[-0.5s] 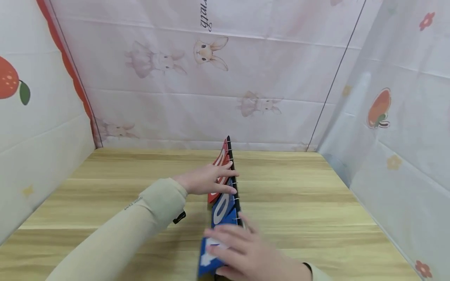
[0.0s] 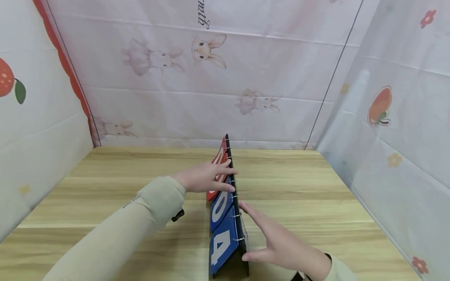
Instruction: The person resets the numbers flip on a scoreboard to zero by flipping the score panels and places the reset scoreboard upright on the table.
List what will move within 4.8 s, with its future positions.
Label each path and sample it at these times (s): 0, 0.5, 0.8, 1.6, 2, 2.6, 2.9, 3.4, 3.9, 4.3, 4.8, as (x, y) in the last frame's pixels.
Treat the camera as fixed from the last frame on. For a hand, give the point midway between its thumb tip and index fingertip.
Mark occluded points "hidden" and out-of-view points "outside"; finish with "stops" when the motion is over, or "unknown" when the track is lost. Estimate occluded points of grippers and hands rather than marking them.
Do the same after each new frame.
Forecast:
blue score card (4 / 3): hidden (247, 231) (256, 231) (256, 190) (201, 218) (209, 240) (224, 247) stops
blue score card (3 / 2): hidden hidden hidden hidden hidden hidden hidden (252, 234) (259, 232) (283, 212) (216, 222)
right hand: (237, 226) (242, 226) (244, 231) (247, 231) (213, 254) (213, 267) (220, 243) (246, 228) (255, 241) (261, 237) (228, 245)

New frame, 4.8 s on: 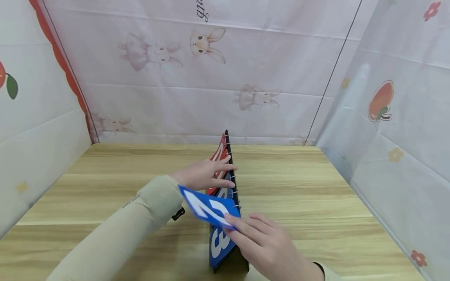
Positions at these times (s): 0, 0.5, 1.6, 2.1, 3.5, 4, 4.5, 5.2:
blue score card (3 / 2): (210, 209) (212, 233) (218, 240) (218, 240) (218, 240) (218, 240) (218, 240) hidden
blue score card (2 / 1): hidden hidden (251, 228) (265, 214) (196, 232) (198, 241) (207, 235) (221, 235)
right hand: (225, 237) (220, 251) (243, 226) (259, 229) (220, 249) (219, 252) (217, 249) (239, 221)

